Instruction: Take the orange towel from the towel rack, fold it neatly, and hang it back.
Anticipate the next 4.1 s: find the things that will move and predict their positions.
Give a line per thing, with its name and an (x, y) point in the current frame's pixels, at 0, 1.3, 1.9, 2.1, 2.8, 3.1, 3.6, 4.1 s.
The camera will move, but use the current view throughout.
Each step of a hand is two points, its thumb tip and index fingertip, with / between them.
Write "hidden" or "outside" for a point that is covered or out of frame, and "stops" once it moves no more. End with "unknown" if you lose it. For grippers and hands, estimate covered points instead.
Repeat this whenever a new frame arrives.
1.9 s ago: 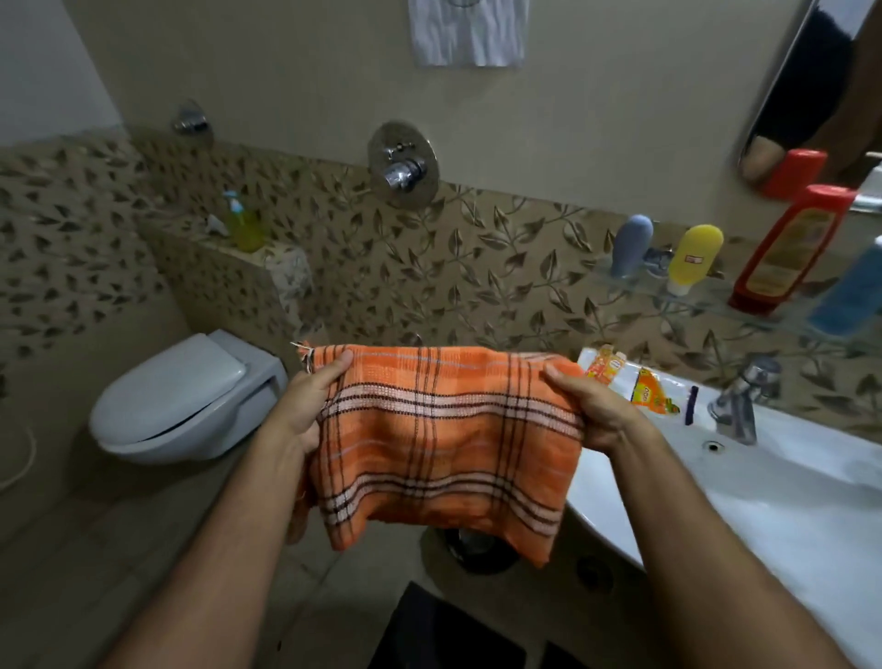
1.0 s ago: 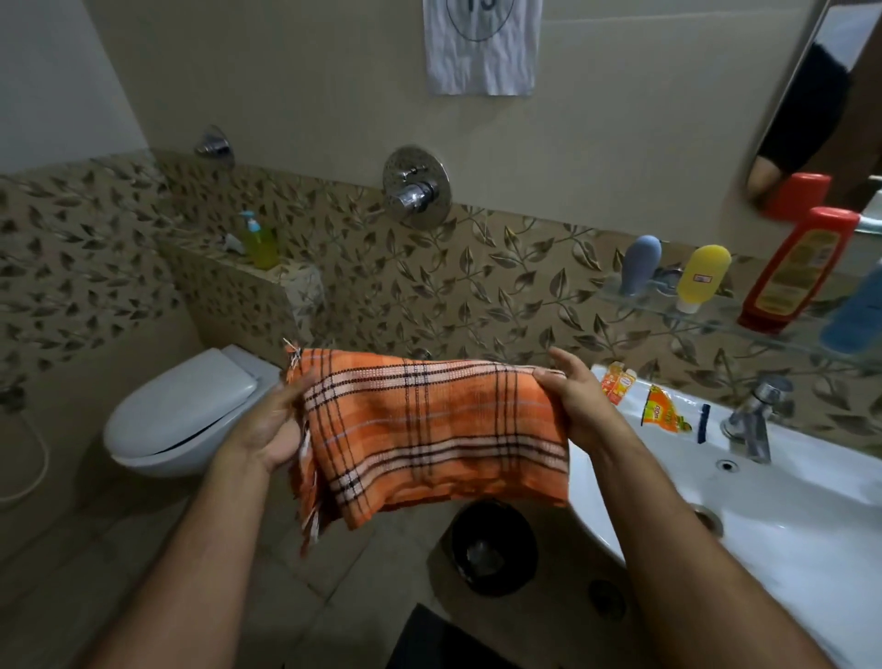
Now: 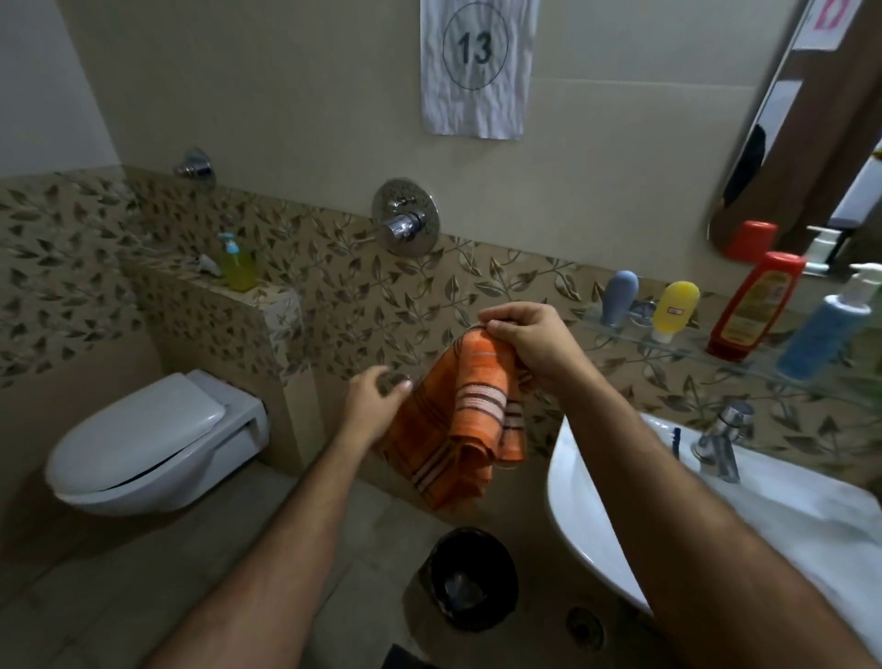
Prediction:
orange plaid towel: (458, 418) (458, 410) (486, 418) (487, 437) (474, 426) (475, 433) (463, 431) (467, 375)
left hand: (406, 386)/(388, 373) (451, 286)/(454, 260) (415, 320)/(401, 321) (449, 319)/(434, 322) (468, 298)/(470, 308) (483, 326)/(477, 306) (484, 311)/(477, 297) (455, 264)/(463, 250)
right hand: (489, 322)/(477, 317) (572, 382)/(569, 376) (549, 318)/(545, 330) (517, 316)/(521, 326) (493, 324)/(488, 337) (495, 318)/(490, 316) (497, 314)/(477, 310) (515, 301)/(555, 267)

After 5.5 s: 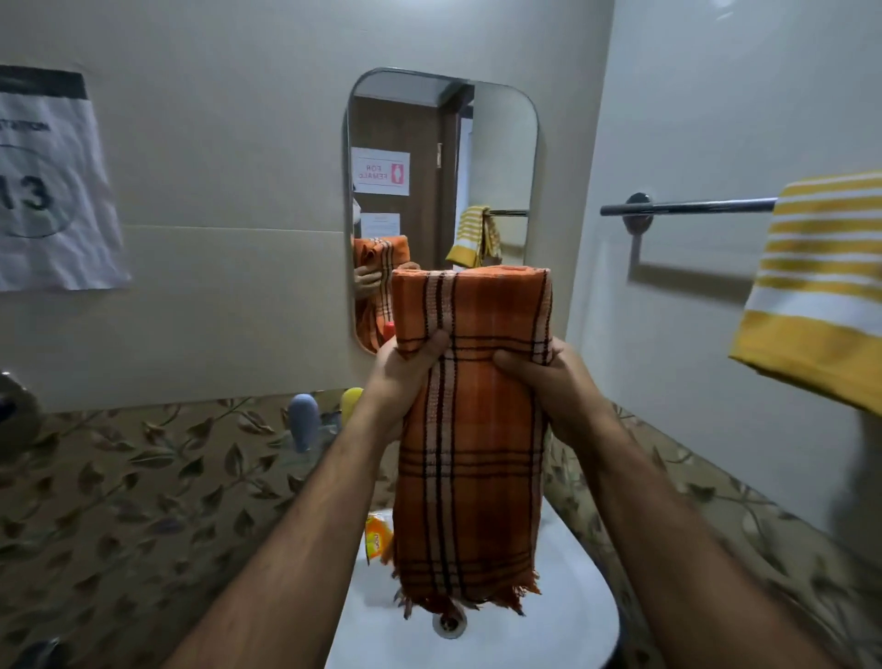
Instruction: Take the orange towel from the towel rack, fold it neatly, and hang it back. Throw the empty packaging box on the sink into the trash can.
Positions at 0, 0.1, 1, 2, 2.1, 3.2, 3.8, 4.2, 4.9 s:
orange plaid towel: (470, 435) (494, 433) (587, 281) (674, 239) (672, 242) (665, 271) (663, 265) (675, 269) (650, 258)
left hand: (446, 329)/(449, 324) (464, 346)/(461, 343) (546, 220)/(551, 210) (658, 164)/(643, 170) (654, 162)/(642, 179) (654, 181)/(653, 205) (629, 229)/(645, 223) (632, 274)/(633, 260) (601, 322)/(575, 282)
right hand: (494, 355)/(492, 334) (512, 349)/(513, 335) (603, 225)/(616, 207) (688, 161)/(684, 171) (682, 158)/(683, 176) (640, 230)/(673, 215) (628, 262)/(679, 236) (651, 295)/(674, 268) (634, 295)/(709, 310)

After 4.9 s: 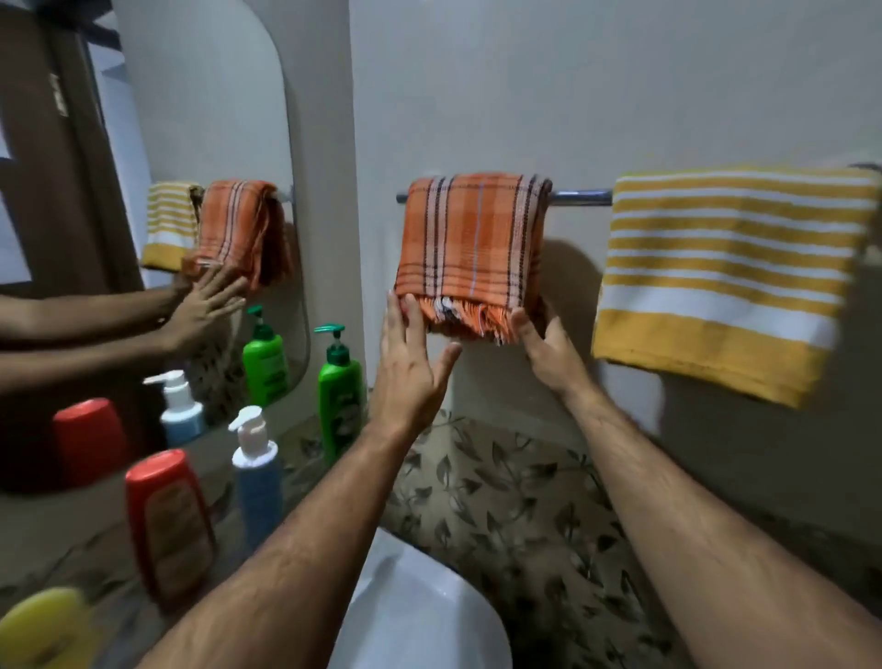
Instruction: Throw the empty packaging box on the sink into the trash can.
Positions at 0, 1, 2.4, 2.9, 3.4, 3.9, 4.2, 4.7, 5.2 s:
orange plaid towel: (471, 252) (452, 312) hidden hidden hidden hidden hidden hidden hidden
left hand: (457, 340)/(405, 292) outside outside outside outside outside outside outside outside
right hand: (515, 309)/(537, 303) outside outside outside outside outside outside outside outside

